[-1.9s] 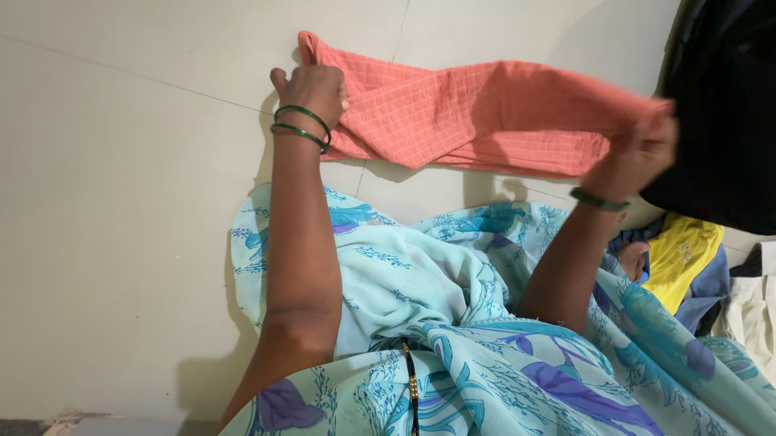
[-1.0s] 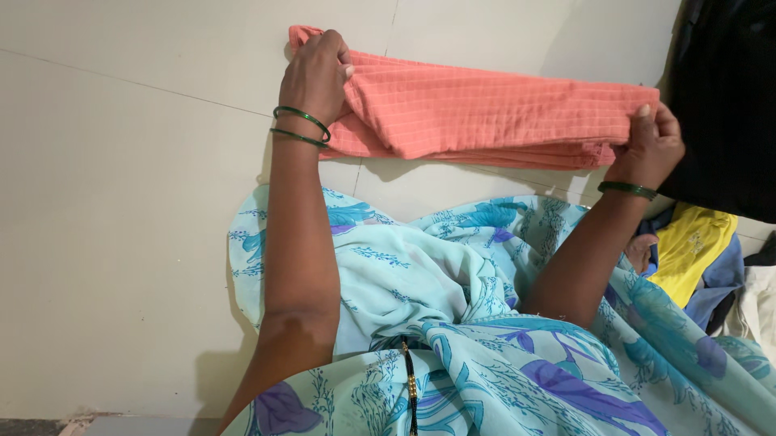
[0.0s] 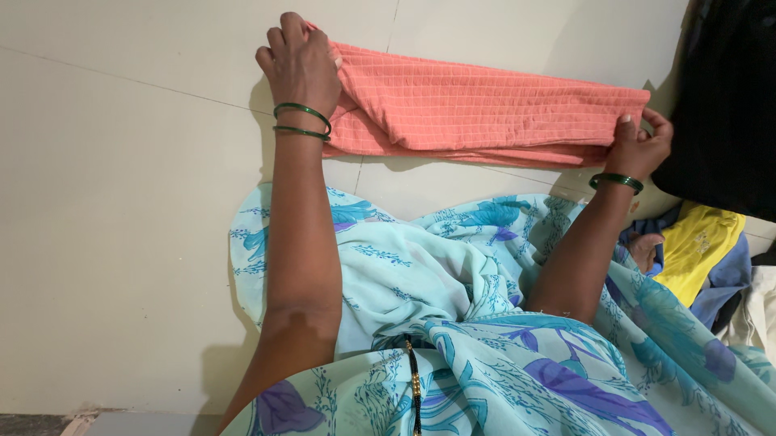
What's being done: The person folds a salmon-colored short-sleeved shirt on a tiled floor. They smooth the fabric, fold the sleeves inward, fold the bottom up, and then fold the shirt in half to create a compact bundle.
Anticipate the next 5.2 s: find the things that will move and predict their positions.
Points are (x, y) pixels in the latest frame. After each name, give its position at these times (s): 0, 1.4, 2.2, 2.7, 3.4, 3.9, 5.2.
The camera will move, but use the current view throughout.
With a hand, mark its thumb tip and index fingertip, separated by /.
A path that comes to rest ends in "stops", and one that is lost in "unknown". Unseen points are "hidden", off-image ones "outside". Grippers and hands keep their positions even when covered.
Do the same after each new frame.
salmon-colored checked shirt: (467, 108) (476, 111) (445, 112) (441, 119) (451, 112) (460, 102) (467, 96)
left hand: (335, 59)/(321, 56) (348, 63)/(325, 51) (358, 91)/(337, 61) (409, 124)/(400, 96) (393, 138)/(402, 138) (399, 135)/(407, 126) (407, 122)/(428, 71)
right hand: (623, 118)/(640, 114) (407, 151)/(400, 145) (496, 112)/(535, 84) (603, 126)/(631, 132) (603, 134)/(638, 137) (616, 100)/(648, 109) (422, 116)/(452, 75)

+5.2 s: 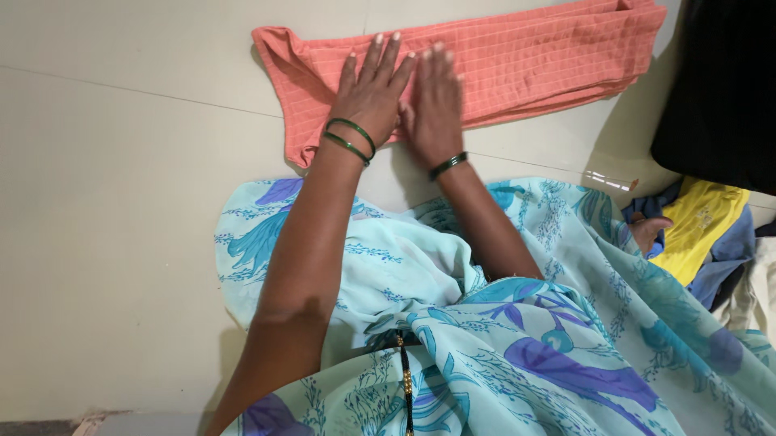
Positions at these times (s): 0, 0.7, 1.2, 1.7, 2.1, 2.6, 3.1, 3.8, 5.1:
salmon-colored checked shirt: (455, 75) (465, 75) (464, 75) (470, 77) (470, 75) (465, 73) (353, 48) (302, 60) (316, 69)
left hand: (392, 107)/(410, 50) (400, 126)/(415, 56) (342, 57)/(321, 21) (281, 48)/(273, 48) (286, 43)/(248, 45) (308, 65)/(282, 51) (249, 1)/outside (396, 85)/(324, 31) (399, 106)/(352, 38)
right hand: (408, 99)/(437, 53) (573, 22)/outside (580, 25)/outside (583, 24)/outside (585, 22)/outside (585, 21)/outside (473, 37)/(528, 11) (417, 42)/(473, 3) (516, 69)/(529, 53)

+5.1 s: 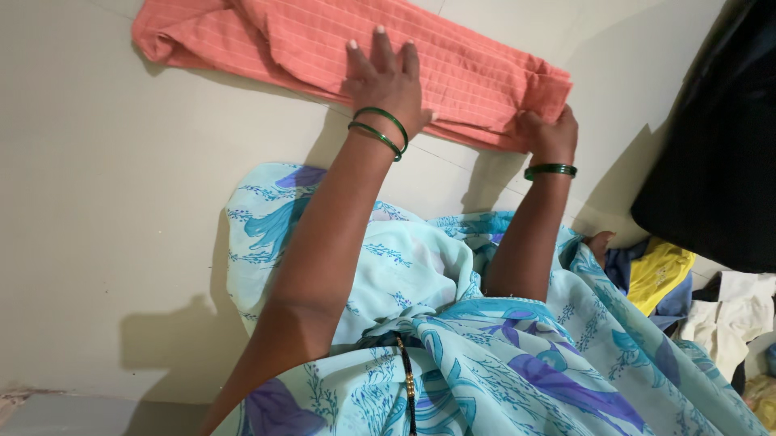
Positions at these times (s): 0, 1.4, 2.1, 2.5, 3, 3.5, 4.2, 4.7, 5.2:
salmon-colored checked shirt: (352, 55) (344, 57) (408, 50) (409, 49) (419, 48) (415, 52) (417, 40) (404, 20) (392, 19)
left hand: (428, 115)/(404, 39) (440, 121)/(425, 56) (442, 128)/(440, 79) (430, 81)/(437, 76) (407, 80)/(423, 74) (406, 131)/(405, 141) (407, 106)/(412, 106) (399, 117)/(427, 60) (399, 81)/(406, 44)
right hand: (527, 112)/(538, 103) (499, 103)/(509, 71) (428, 184)/(436, 184) (429, 190)/(414, 179) (408, 200)/(395, 185) (421, 186)/(390, 175) (453, 55)/(446, 40) unknown

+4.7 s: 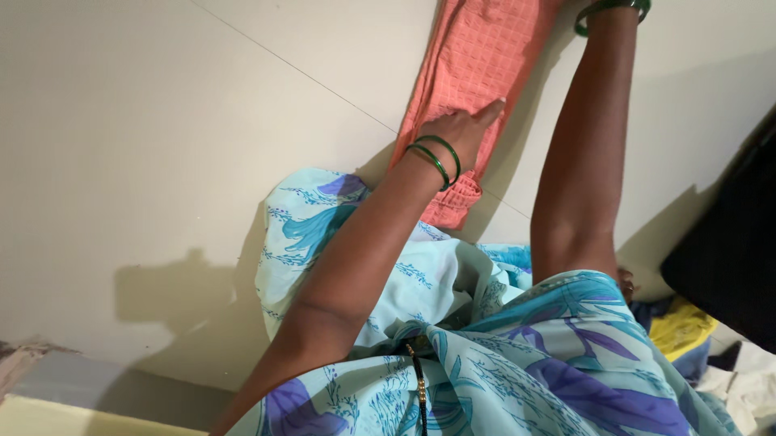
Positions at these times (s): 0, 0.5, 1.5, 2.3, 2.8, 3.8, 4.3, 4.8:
salmon-colored checked shirt: (483, 55) (473, 54) (446, 76) (432, 97) (430, 98) (428, 97) (417, 92) (410, 91)
left hand: (462, 146)/(499, 94) (468, 113)/(482, 78) (464, 114)/(479, 48) (463, 125)/(487, 62) (466, 130)/(489, 59) (495, 123)/(512, 54) (515, 108)/(502, 85) (515, 84)/(505, 63)

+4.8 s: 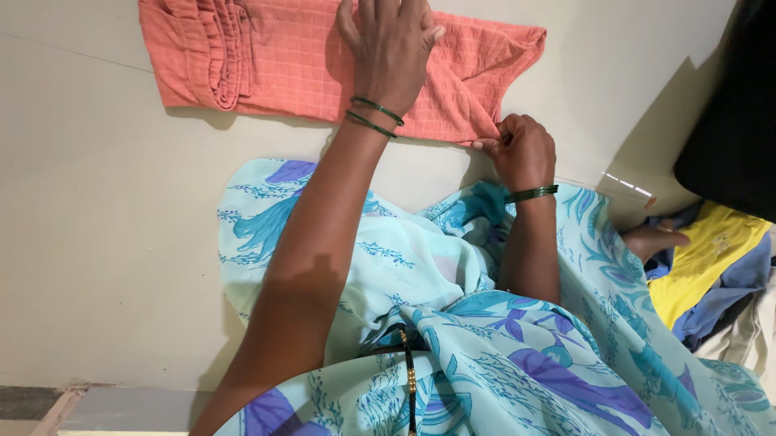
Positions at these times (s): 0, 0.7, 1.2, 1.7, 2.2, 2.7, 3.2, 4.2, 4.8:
salmon-colored checked shirt: (339, 63) (409, 58) (435, 56) (442, 59) (435, 62) (440, 63) (439, 64) (404, 61) (390, 58)
left hand: (442, 24)/(423, 3) (452, 101)/(445, 78) (433, 80)/(432, 12) (433, 88)/(437, 12) (449, 95)/(433, 16) (454, 91)/(410, 15) (442, 86)/(387, 14) (499, 163)/(489, 82) (481, 118)/(516, 59)
right hand: (473, 146)/(508, 144) (563, 92)/(598, 73) (441, 81)/(474, 26) (482, 56)/(549, 8) (483, 61)/(545, 23) (485, 66)/(539, 29) (487, 66)/(540, 31) (562, 92)/(622, 97) (611, 94)/(650, 88)

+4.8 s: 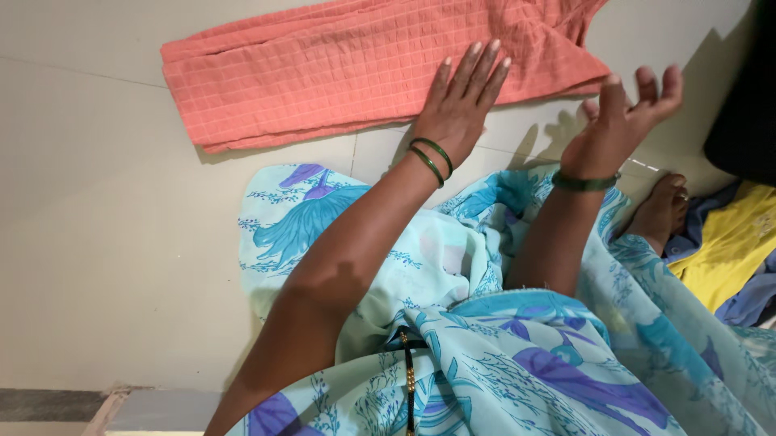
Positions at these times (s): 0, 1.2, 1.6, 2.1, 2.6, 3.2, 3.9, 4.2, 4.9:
salmon-colored checked shirt: (382, 63) (408, 76) (428, 76) (370, 78) (367, 80) (364, 81) (366, 82) (365, 84) (435, 85)
left hand: (480, 115)/(508, 53) (499, 113)/(509, 83) (498, 122)/(518, 82) (406, 8)/(438, 21) (440, 12)/(412, 35) (388, 37)/(384, 25) (467, 76)/(453, 7) (464, 81)/(438, 10) (333, 62)/(280, 26)
right hand: (612, 81)/(657, 69) (575, 89)/(553, 59) (589, 85)/(572, 56) (463, 94)/(468, 66) (450, 114)/(447, 78) (432, 145)/(443, 84) (442, 117)/(487, 53) (439, 111)/(486, 53) (532, 87)/(570, 39)

